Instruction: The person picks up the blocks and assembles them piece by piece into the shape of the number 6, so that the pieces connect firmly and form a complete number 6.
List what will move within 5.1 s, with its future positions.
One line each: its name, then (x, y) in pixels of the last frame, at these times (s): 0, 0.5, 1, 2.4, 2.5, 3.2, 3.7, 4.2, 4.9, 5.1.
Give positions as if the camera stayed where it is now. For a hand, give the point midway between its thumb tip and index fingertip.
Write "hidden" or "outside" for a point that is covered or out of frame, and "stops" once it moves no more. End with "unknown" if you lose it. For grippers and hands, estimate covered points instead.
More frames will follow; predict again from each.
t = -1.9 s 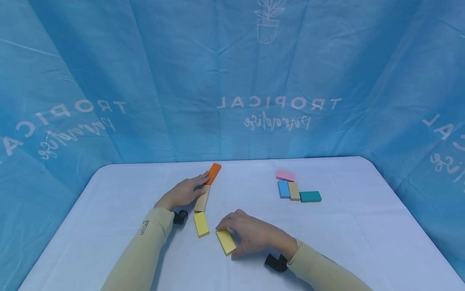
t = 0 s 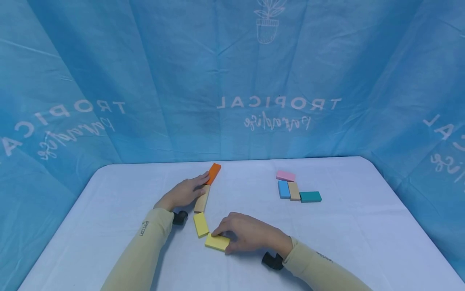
right hand: (213, 243) (213, 242) (214, 241) (273, 201) (278, 198) (302, 189) (304, 192) (303, 196) stops

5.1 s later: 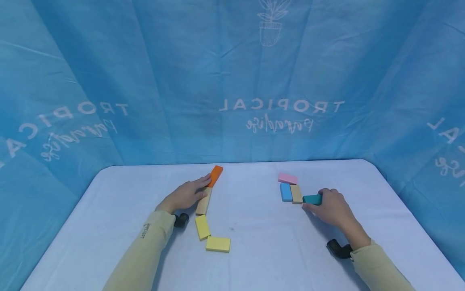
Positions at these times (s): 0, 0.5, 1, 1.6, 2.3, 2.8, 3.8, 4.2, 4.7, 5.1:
teal block: (312, 199) (315, 198) (308, 200) (293, 205) (277, 213) (267, 221) (249, 232) (247, 235) (243, 238) (241, 239)
right hand: (307, 200) (309, 198) (301, 200) (286, 204) (270, 212) (260, 220) (243, 233) (241, 236) (238, 240) (236, 240)

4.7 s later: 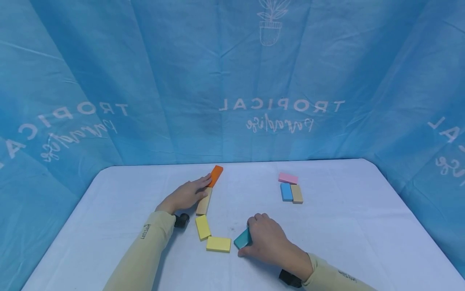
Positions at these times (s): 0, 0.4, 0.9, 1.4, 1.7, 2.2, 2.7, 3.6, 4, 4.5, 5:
right hand: (238, 240) (236, 240) (237, 237) (237, 237) (242, 227) (257, 207) (270, 195) (284, 188) (286, 190) (287, 192) (288, 194)

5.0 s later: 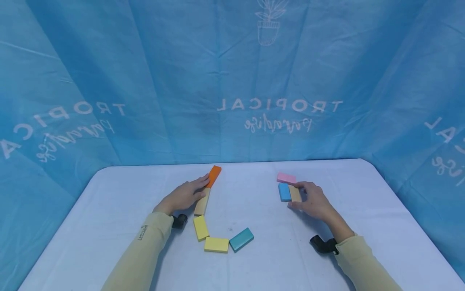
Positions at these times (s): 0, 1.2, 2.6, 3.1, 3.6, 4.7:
natural wood block: (295, 194) (293, 188) (265, 214) (260, 216) (257, 218) (258, 219)
right hand: (286, 194) (285, 187) (257, 214) (250, 216) (246, 219) (253, 220)

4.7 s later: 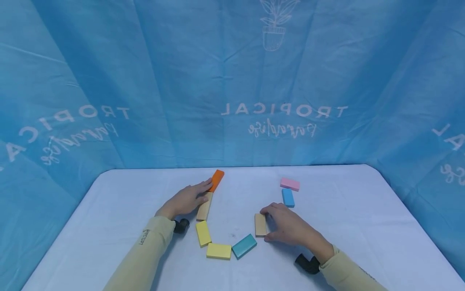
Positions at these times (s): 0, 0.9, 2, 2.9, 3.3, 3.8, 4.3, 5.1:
light blue block: (288, 197) (288, 197) (288, 197) (287, 195) (287, 196) (287, 196) (280, 195) (264, 195)
right hand: (256, 226) (254, 227) (277, 196) (278, 194) (279, 195) (280, 195) (273, 195) (256, 194)

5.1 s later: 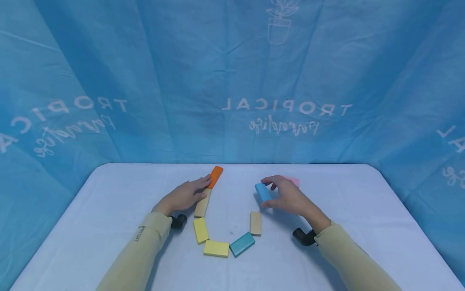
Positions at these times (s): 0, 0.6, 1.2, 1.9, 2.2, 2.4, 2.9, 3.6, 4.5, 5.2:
light blue block: (264, 193) (253, 198) (250, 201) (247, 203) stops
right hand: (256, 192) (245, 198) (243, 201) (240, 202) (237, 203) (237, 201) (247, 201) (272, 193) (289, 182) (287, 180)

